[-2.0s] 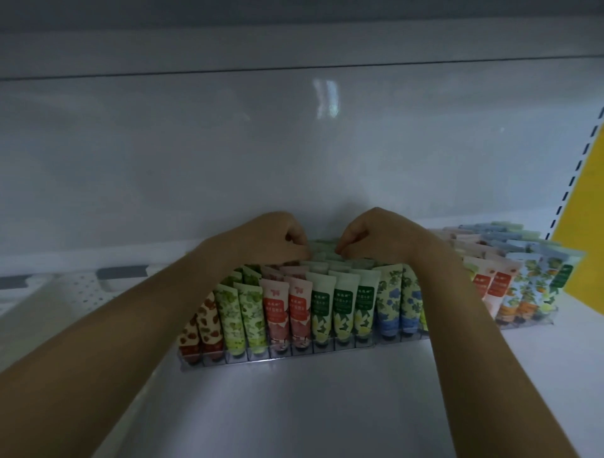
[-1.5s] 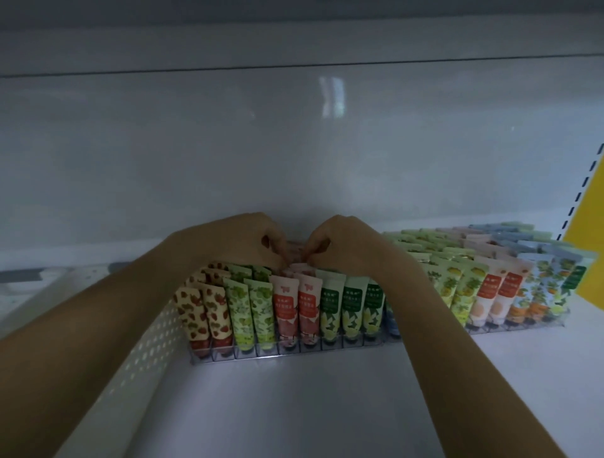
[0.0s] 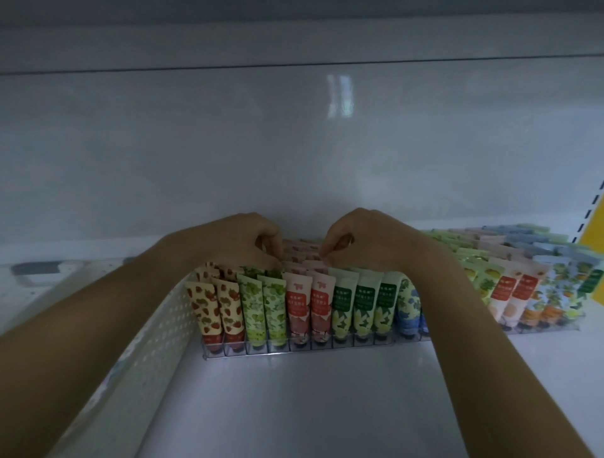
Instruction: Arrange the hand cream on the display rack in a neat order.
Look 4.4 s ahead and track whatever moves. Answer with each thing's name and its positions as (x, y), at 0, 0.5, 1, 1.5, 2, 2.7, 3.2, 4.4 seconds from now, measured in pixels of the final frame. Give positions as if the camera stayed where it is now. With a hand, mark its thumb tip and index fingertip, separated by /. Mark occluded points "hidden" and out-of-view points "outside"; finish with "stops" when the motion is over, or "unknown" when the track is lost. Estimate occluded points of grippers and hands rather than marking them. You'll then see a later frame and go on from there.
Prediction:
blueberry-print hand cream tube: (409, 305) (409, 305) (409, 305) (409, 305) (409, 305) (419, 302) (427, 300) (446, 305)
left hand: (286, 267)/(285, 262) (280, 258)/(279, 258) (330, 214)/(338, 214) (377, 218)/(380, 212) (387, 231)/(396, 233) (396, 253)/(397, 256) (395, 257)/(392, 260) (404, 239)/(406, 247)
right hand: (318, 254)/(312, 253) (324, 246)/(318, 246) (391, 207)/(382, 211) (442, 222)/(428, 223) (424, 230)/(406, 230) (406, 265)/(395, 264) (413, 267)/(410, 266) (439, 233)/(430, 239)

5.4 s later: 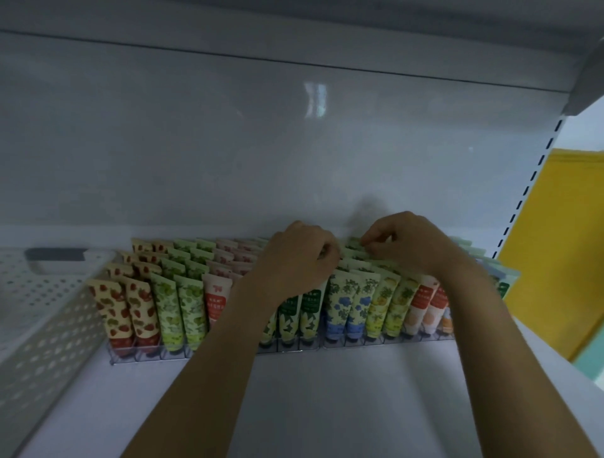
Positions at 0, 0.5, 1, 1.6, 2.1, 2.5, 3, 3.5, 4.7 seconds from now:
left hand: (334, 244)/(333, 253) (364, 260)/(373, 264) (364, 264)/(374, 262) (371, 269)/(384, 265) (368, 256)/(372, 254) (362, 257)/(360, 264) (355, 250)/(352, 259) (353, 250)/(350, 261) (348, 244)/(344, 256)
right hand: (364, 243)/(357, 246) (383, 273)/(377, 267) (383, 275)/(376, 272) (408, 273)/(398, 271) (406, 240)/(400, 238) (387, 250)/(381, 250) (372, 258)/(367, 259) (391, 245)/(385, 247) (375, 245)/(364, 245)

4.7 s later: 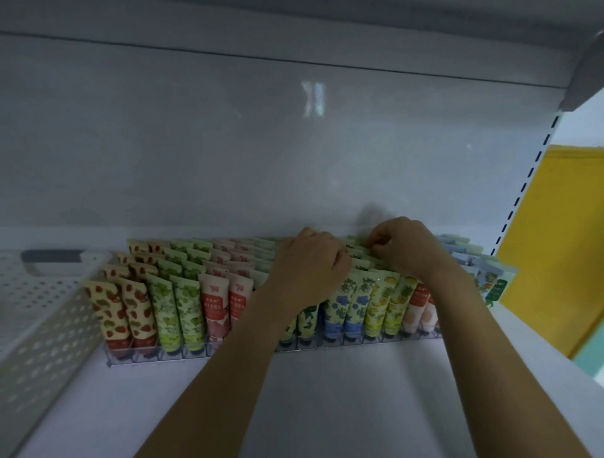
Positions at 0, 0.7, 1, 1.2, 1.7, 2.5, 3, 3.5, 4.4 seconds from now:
left hand: (345, 243)/(341, 255) (341, 242)/(337, 256) (344, 244)/(340, 256) (343, 244)/(341, 256) (342, 244)/(342, 253) (342, 243)/(340, 257) (345, 245)/(341, 255) (341, 246)/(343, 253) (378, 263)/(377, 257)
right hand: (373, 243)/(362, 244) (390, 246)/(380, 246) (392, 244)/(381, 245) (388, 232)/(377, 228) (375, 236)/(359, 235) (395, 224)/(382, 217) (392, 235)/(375, 236) (390, 235)/(375, 235) (420, 236)/(406, 236)

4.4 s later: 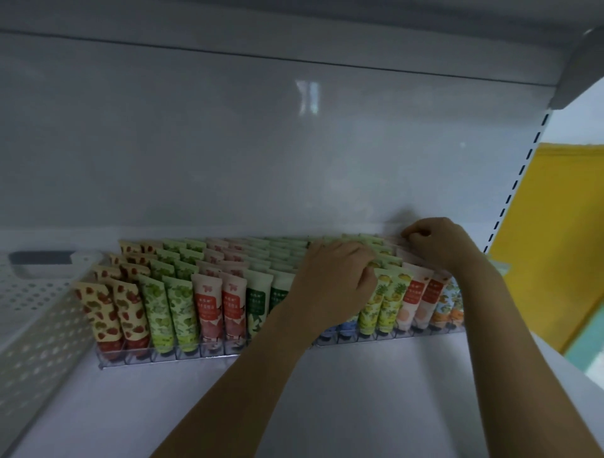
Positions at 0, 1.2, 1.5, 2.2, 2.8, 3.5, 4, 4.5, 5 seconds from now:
right hand: (414, 234)/(400, 234) (403, 234)/(387, 235) (428, 236)/(415, 233) (404, 252)/(396, 252) (425, 232)/(416, 231) (424, 248)/(410, 250) (423, 234)/(413, 229) (414, 239)/(409, 241) (415, 239)/(403, 239)

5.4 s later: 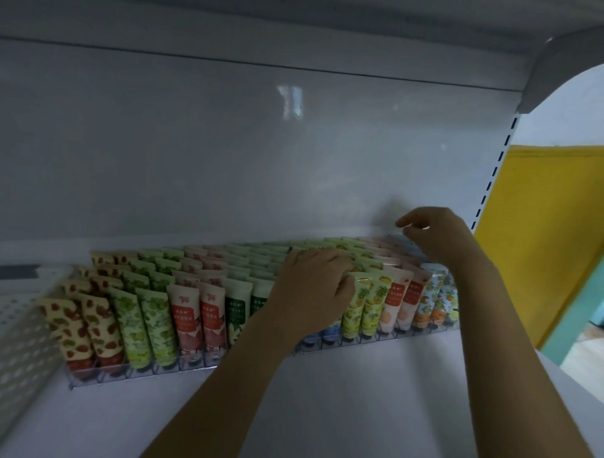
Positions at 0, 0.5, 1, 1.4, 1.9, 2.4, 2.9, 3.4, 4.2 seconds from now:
peach and red hand cream tube: (393, 300) (393, 300) (393, 300) (393, 301) (394, 300) (394, 301) (406, 311) stops
left hand: (351, 274)/(354, 265) (353, 274)/(356, 263) (362, 275)/(362, 268) (367, 285)/(368, 282) (366, 287)/(366, 284) (367, 286)/(369, 281) (367, 286)/(370, 278) (370, 286)/(372, 278) (393, 250)/(396, 234)
right hand: (408, 226)/(394, 222) (389, 253)/(381, 251) (393, 259)/(384, 254) (402, 272)/(385, 268) (400, 259)/(392, 258) (390, 264)/(383, 264) (417, 277)/(408, 270) (417, 270)/(407, 266) (431, 216)/(425, 220)

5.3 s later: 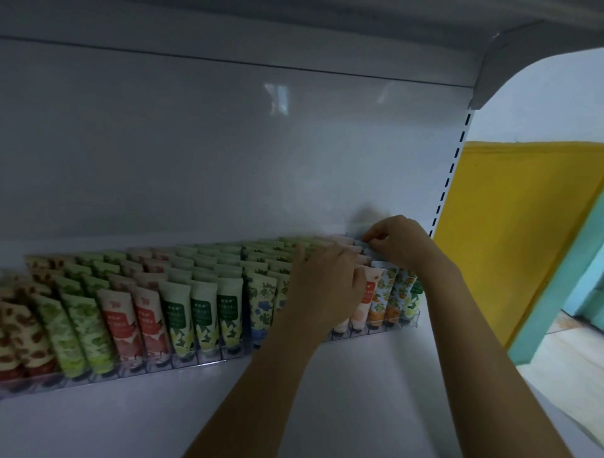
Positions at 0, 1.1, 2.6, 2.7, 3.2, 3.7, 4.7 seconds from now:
left hand: (362, 261)/(357, 253) (359, 265)/(357, 250) (371, 267)/(373, 252) (372, 269)/(374, 253) (370, 270)/(374, 254) (371, 269)/(375, 254) (378, 276)/(380, 265)
right hand: (373, 239)/(360, 239) (375, 249)/(366, 250) (385, 268)/(376, 266) (386, 269)/(377, 266) (403, 259)/(398, 254) (409, 264)/(396, 261) (394, 245)/(382, 245)

